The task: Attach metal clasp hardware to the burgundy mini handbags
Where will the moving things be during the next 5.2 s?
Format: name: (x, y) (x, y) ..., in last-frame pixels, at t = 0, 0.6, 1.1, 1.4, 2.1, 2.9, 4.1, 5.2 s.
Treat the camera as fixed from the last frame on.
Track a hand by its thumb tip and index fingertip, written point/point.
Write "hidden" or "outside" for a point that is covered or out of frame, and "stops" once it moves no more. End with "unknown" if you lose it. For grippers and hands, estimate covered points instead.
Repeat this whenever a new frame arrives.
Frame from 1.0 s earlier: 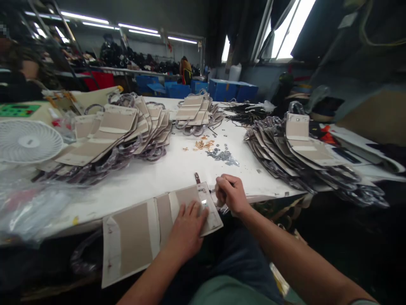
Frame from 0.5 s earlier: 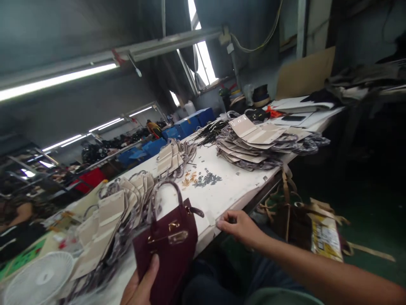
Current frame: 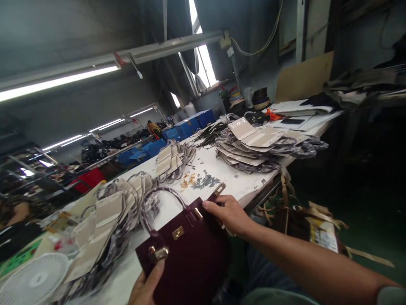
burgundy mini handbag panel with beige lining: (185, 252) (189, 274) (199, 276) (198, 276) (205, 290) (202, 279) (211, 243) (207, 242)
hand tool with wrapped handle: (229, 231) hidden hidden hidden hidden hidden (243, 237) (185, 215)
right hand: (202, 203)/(210, 217) (197, 228)/(205, 237) (213, 255)/(228, 263) (207, 241)/(202, 241) (210, 249)/(223, 256) (215, 232)/(233, 240) (217, 211)/(230, 223) (170, 197)/(178, 202)

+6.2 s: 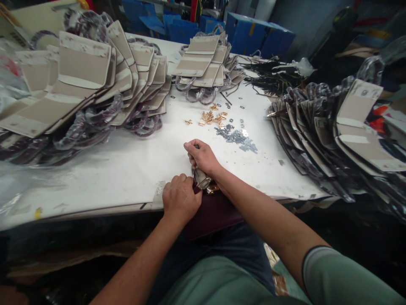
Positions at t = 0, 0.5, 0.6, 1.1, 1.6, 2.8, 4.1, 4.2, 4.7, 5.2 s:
burgundy mini handbag panel with beige lining: (211, 212) (212, 212) (212, 212) (213, 212) (214, 213) outside hidden hidden hidden (256, 227)
right hand: (183, 143)/(189, 150) (186, 144)/(189, 149) (186, 145)/(189, 150) (184, 146)/(188, 151) (220, 176)/(217, 170) unknown

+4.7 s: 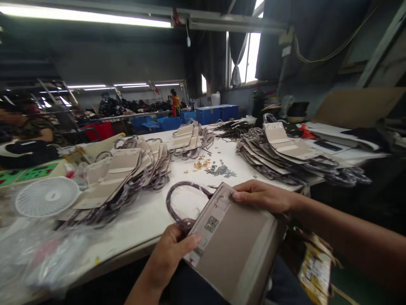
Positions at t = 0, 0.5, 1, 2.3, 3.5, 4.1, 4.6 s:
burgundy mini handbag panel with beige lining: (233, 244) (241, 214) (243, 215) (243, 208) (241, 213) (243, 211) (244, 210)
hand tool with wrapped handle: hidden hidden hidden (216, 204) (205, 201) hidden hidden
left hand: (202, 235)/(207, 223) (218, 224)/(218, 225) (214, 221)/(215, 219) (215, 215)/(214, 215) (214, 217)/(214, 216) (216, 218)/(215, 216) (201, 217)/(192, 206)
right hand: (235, 197)/(228, 210) (214, 200)/(211, 202) (213, 199)/(214, 201) (222, 180)/(226, 194) (199, 191)/(208, 203) (213, 202)/(214, 201) (212, 200)/(213, 200)

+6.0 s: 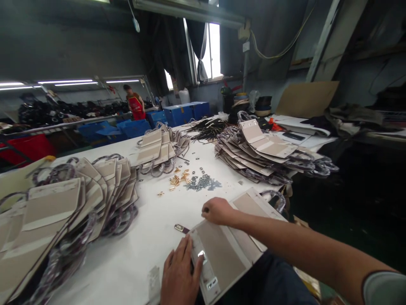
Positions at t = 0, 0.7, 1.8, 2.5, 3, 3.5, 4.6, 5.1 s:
burgundy mini handbag panel with beige lining: (235, 246) (233, 238) (234, 243) (238, 241) (241, 239) (239, 238) stops
hand tool with wrapped handle: hidden hidden hidden hidden (204, 216) (200, 221) (190, 228) (188, 231)
small silver backing plate: hidden (214, 183) hidden (195, 235) stops
left hand: (197, 256)/(193, 237) (197, 257)/(193, 236) (195, 256)/(190, 240) (192, 234)/(193, 237) stops
right hand: (205, 213)/(204, 213) (214, 181)/(214, 180) (199, 237)/(200, 237) (200, 234)/(198, 234) (194, 195)/(202, 205) (203, 195)/(208, 206) (185, 212)/(196, 227) (165, 231)/(180, 235)

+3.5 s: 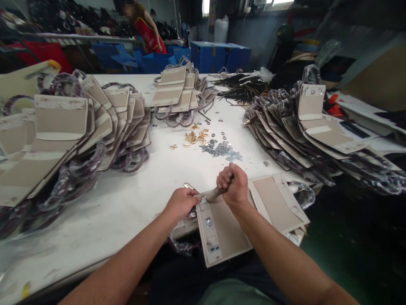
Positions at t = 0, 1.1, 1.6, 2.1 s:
hand tool with wrapped handle: (217, 191) (207, 198) (203, 200) (200, 202)
right hand: (229, 165)/(231, 179) (205, 179)/(214, 199) (176, 192)/(193, 202) (194, 184)/(206, 202)

